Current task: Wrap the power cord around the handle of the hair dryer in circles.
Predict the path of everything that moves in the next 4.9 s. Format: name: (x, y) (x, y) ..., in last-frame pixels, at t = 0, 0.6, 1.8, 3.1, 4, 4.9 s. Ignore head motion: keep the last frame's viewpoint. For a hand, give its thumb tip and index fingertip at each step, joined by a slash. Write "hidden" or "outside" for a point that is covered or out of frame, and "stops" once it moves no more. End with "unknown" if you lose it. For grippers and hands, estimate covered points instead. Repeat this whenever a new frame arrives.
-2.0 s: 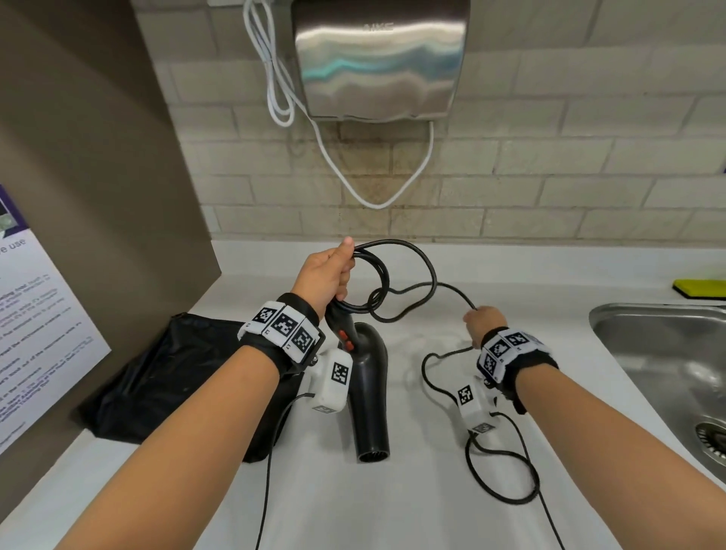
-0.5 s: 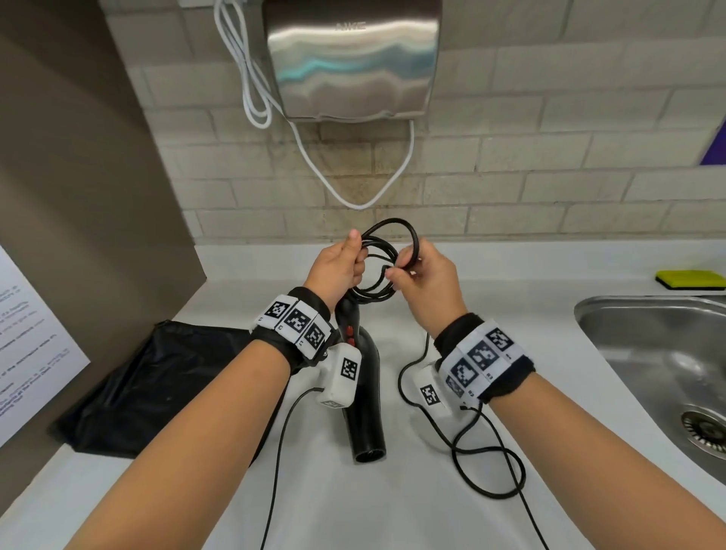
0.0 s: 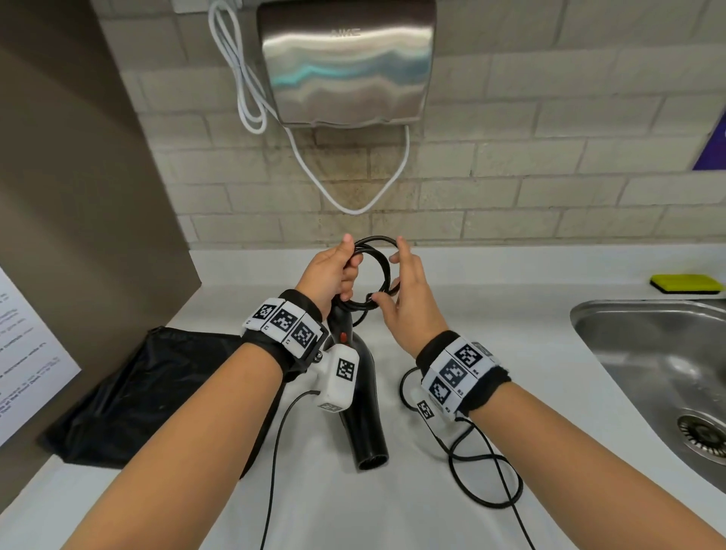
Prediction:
black hair dryer: (357, 376) (350, 378) (346, 381) (355, 389) (358, 393) (360, 393)
black power cord: (370, 274) (362, 284) (355, 295) (366, 291) (370, 303) (374, 298)
left hand: (350, 230)/(356, 263) (348, 234)/(343, 270) (351, 273)/(338, 289) (370, 239)/(353, 277) (368, 254)/(361, 283) (375, 246)/(373, 281)
right hand: (377, 289)/(398, 235) (366, 288)/(383, 274) (384, 292)/(374, 299) (364, 304)/(364, 313) (474, 357)/(474, 351) (449, 303)/(439, 304)

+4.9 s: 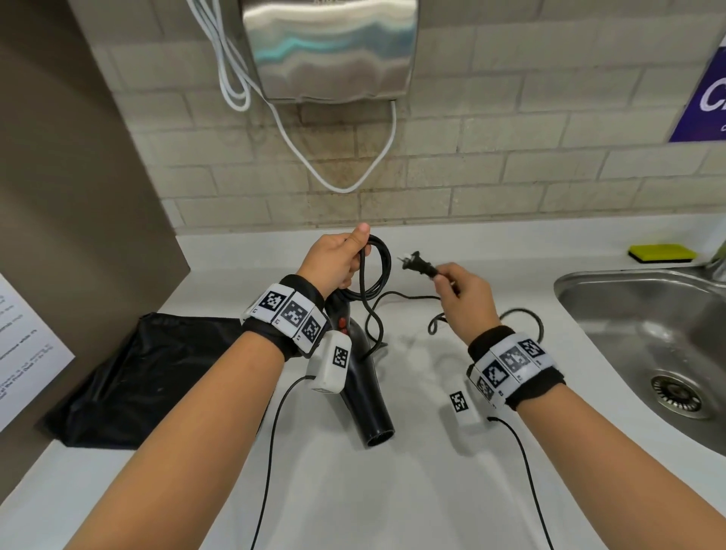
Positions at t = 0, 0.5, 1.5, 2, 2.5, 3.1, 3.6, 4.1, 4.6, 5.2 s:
black hair dryer: (357, 363) (359, 363) (358, 359) (355, 360) (346, 355) (349, 363) (343, 361) (342, 360) (342, 360) (349, 357)
black power cord: (368, 272) (378, 272) (373, 267) (377, 270) (346, 263) (365, 270) (333, 269) (324, 273) (339, 274) (347, 268)
left hand: (366, 221)/(366, 255) (379, 222)/(379, 258) (363, 217)/(365, 250) (368, 219)/(369, 255) (328, 211)/(336, 246) (357, 218)/(360, 257) (315, 218)/(326, 255) (300, 220)/(315, 256) (324, 222)/(332, 262) (333, 217)/(342, 255)
right hand: (440, 275)/(430, 277) (383, 258)/(394, 244) (449, 302)/(450, 298) (398, 255)/(381, 250) (467, 307)/(460, 306) (381, 285)/(361, 265) (464, 316)/(461, 318) (379, 329)/(370, 339) (386, 286)/(381, 289) (393, 292)/(379, 262)

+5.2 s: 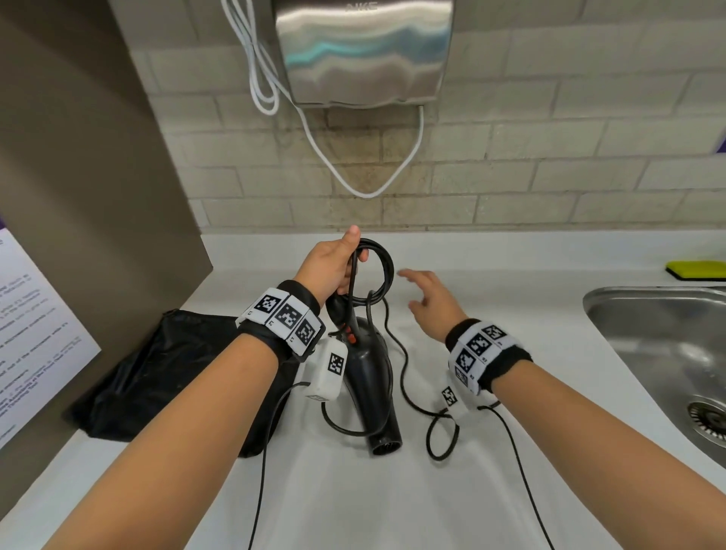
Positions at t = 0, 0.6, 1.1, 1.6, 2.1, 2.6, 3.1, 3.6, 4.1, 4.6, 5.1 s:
black power cord: (369, 276) (377, 277) (393, 277) (383, 276) (379, 273) (379, 276) (370, 279) (369, 275) (381, 279) (377, 280) (387, 280)
left hand: (357, 223)/(364, 262) (364, 224)/(370, 263) (387, 224)/(391, 264) (374, 221)/(381, 264) (365, 218)/(374, 256) (373, 220)/(374, 261) (363, 227)/(364, 266) (367, 232)/(362, 260) (377, 232)/(379, 264) (367, 231)/(375, 268) (394, 241)/(403, 259)
right hand: (413, 301)/(400, 269) (447, 284)/(440, 288) (404, 296)/(387, 280) (454, 307)/(455, 308) (458, 341)/(460, 334) (393, 285)/(384, 287) (452, 326)/(443, 325) (384, 313)/(393, 316) (384, 307)/(377, 302) (401, 275)/(405, 291) (415, 226)/(409, 239)

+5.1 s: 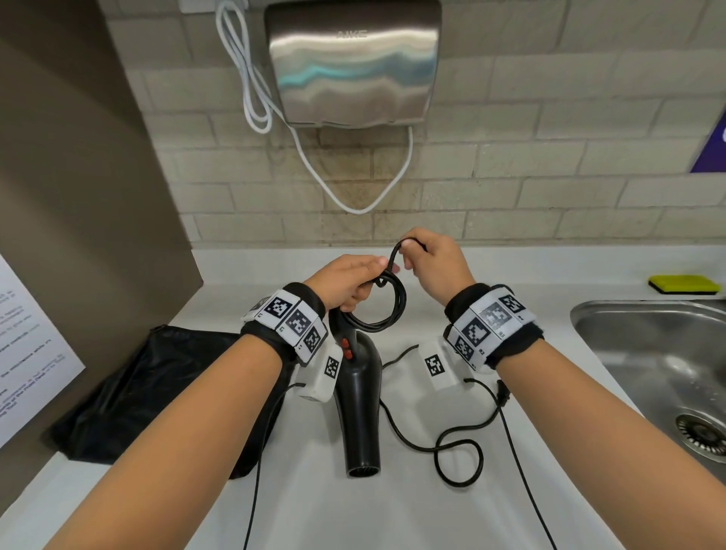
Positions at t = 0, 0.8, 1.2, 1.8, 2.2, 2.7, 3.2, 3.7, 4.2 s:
left hand: (384, 257)/(393, 274) (385, 252)/(391, 287) (364, 242)/(375, 274) (385, 255)/(384, 282) (382, 251)/(381, 279) (376, 253)/(378, 280) (379, 252)/(382, 281) (379, 249)/(384, 278) (397, 259)/(396, 286)
right hand: (405, 242)/(399, 255) (407, 232)/(400, 246) (379, 296)/(379, 309) (395, 300)/(394, 306) (425, 323)/(418, 325) (479, 368)/(480, 365) (494, 385)/(504, 366) (407, 319)/(395, 302) (395, 292)/(397, 258)

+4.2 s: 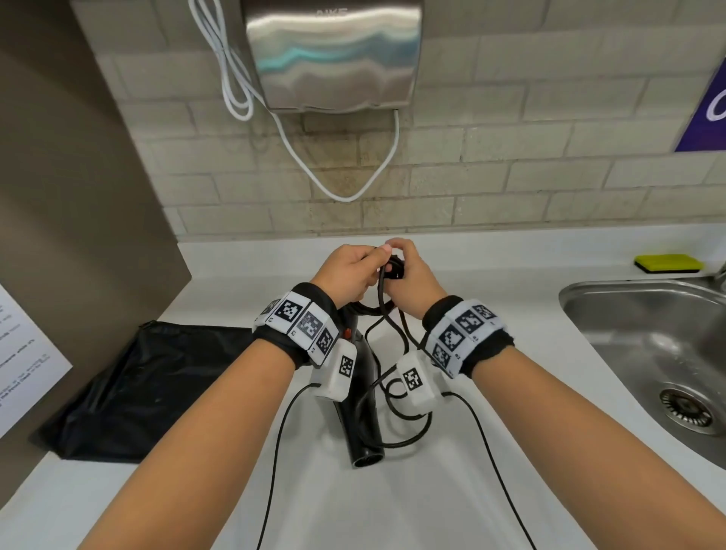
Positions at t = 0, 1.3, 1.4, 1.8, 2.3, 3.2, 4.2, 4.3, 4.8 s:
black power cord: (380, 288) (363, 286) (357, 287) (337, 289) (364, 284) (360, 284) (345, 285) (348, 284) (351, 280)
left hand: (386, 246)/(385, 273) (354, 237)/(361, 266) (347, 238)/(356, 268) (321, 241)/(331, 270) (354, 237)/(361, 266) (343, 234)/(354, 266) (323, 235)/(335, 265) (325, 235)/(337, 265) (330, 233)/(342, 263)
right hand: (384, 279)/(386, 245) (377, 296)/(360, 295) (396, 290)/(386, 298) (446, 357)/(446, 349) (376, 297)/(358, 293) (364, 313)/(343, 295) (394, 333)/(386, 326) (374, 317)/(360, 305) (365, 300)/(351, 295)

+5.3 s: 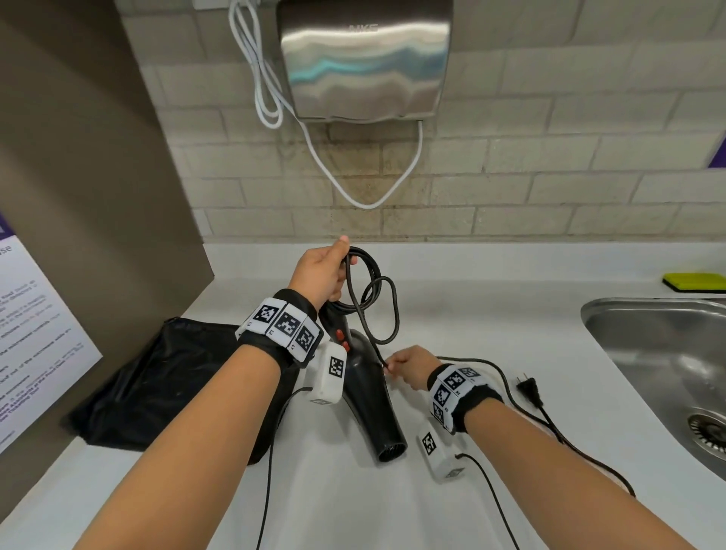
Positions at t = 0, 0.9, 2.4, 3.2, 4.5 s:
black power cord: (362, 286) (385, 291) (370, 291) (388, 290) (379, 286)
left hand: (343, 234)/(354, 263) (379, 241)/(386, 271) (368, 250)/(368, 274) (392, 255)/(391, 276) (370, 249)/(383, 262)
right hand: (394, 364)/(384, 371) (385, 273)/(403, 288) (386, 309)/(369, 301) (403, 227)/(393, 237) (450, 347)/(447, 349)

